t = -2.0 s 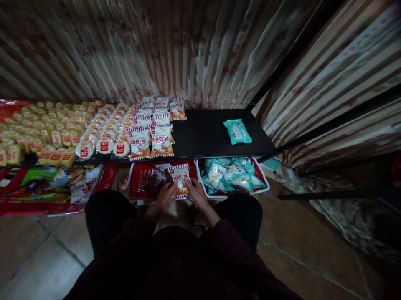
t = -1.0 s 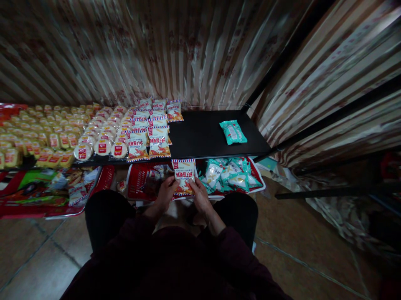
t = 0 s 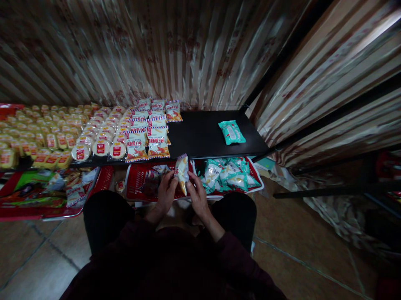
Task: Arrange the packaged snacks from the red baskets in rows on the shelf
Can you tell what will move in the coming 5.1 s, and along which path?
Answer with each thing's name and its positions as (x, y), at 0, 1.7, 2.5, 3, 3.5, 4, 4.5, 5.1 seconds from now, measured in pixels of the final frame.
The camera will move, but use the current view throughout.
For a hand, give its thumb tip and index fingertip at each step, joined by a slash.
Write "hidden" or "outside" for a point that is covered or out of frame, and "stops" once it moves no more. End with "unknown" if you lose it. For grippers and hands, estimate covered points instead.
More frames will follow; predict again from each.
white and orange snack packet with striped edges: (182, 174) (177, 174) (183, 174) (187, 170) (191, 165) (192, 155) (191, 138) (187, 125)
left hand: (175, 178)/(176, 173) (177, 184)/(176, 175) (178, 174)/(181, 168) (182, 177)/(180, 167) (185, 176)/(182, 168) (184, 164)/(183, 157) (183, 151)/(182, 142) (182, 141)/(180, 130)
right hand: (189, 183)/(188, 173) (187, 183)/(185, 170) (185, 182)/(187, 170) (189, 180)/(193, 168) (196, 173)/(198, 164) (197, 162)/(198, 155) (196, 143)/(196, 138) (190, 128)/(191, 125)

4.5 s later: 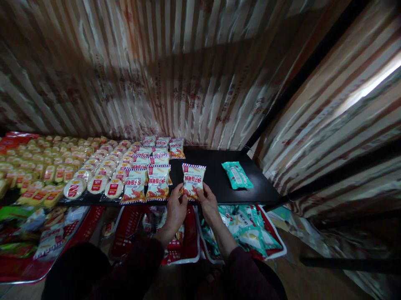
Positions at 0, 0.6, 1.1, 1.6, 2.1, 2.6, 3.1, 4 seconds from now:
white and orange snack packet with striped edges: (193, 181) (189, 165) (186, 157) (183, 154) (181, 153) stops
left hand: (184, 195)/(183, 184) (183, 182)/(181, 170) (183, 174)/(180, 162) (184, 172)/(178, 159) stops
right hand: (198, 187)/(198, 180) (192, 169)/(193, 165) (190, 161)/(190, 157) (188, 157)/(188, 154) (186, 157)/(186, 153) (185, 158)/(185, 154) stops

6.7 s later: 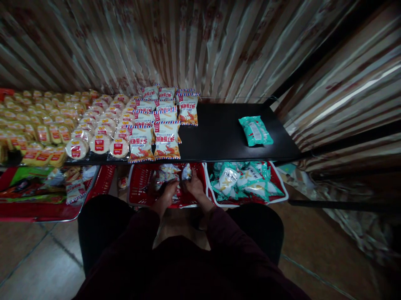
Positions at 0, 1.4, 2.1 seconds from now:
white and orange snack packet with striped edges: (186, 173) (179, 183) (187, 188)
left hand: (179, 181)/(179, 181) (179, 182)/(177, 180) (186, 185)/(183, 185)
right hand: (187, 181)/(192, 170) (180, 185)/(182, 179) (194, 187)/(192, 184)

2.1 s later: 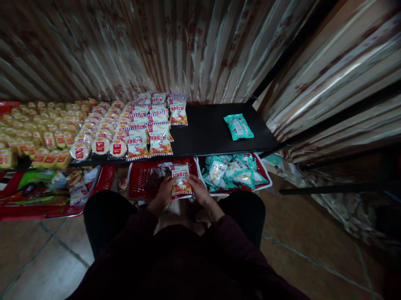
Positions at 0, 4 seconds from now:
left hand: (179, 178)/(177, 178) (184, 175)/(186, 176)
right hand: (186, 177)/(185, 176) (188, 197)/(186, 180)

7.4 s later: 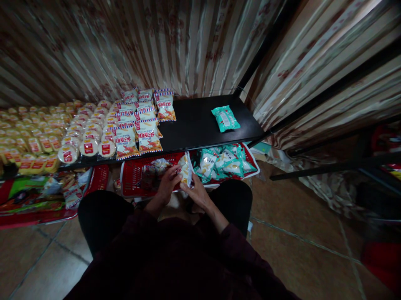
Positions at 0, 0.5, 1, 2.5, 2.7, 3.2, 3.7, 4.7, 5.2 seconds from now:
white and orange snack packet with striped edges: (185, 171) (187, 174) (190, 172) (180, 135) (178, 132) (176, 126) (174, 122) (171, 119) (170, 119)
left hand: (182, 176)/(180, 166) (181, 178)/(180, 169) (182, 177)/(182, 168) (175, 146)/(171, 136) (174, 143)/(171, 133) (172, 138)/(168, 128) (174, 135)/(168, 125) stops
right hand: (181, 184)/(185, 169) (187, 181)/(189, 169) (193, 178)/(194, 168) (184, 139)/(186, 131) (182, 135)/(183, 127) (181, 130)/(181, 122) (179, 125)/(179, 118) stops

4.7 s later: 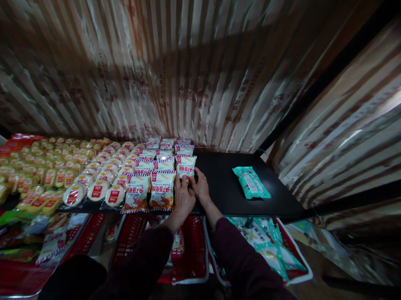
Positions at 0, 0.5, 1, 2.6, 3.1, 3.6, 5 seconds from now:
white and orange snack packet with striped edges: hidden hidden hidden (163, 234) (163, 237) (164, 241) (179, 249)
left hand: (189, 191)/(185, 176) (188, 191)/(185, 176) (187, 199)/(188, 183) unknown
right hand: (193, 178)/(194, 168) (193, 178)/(195, 168) (194, 189)/(191, 181) (159, 257)/(158, 254) unknown

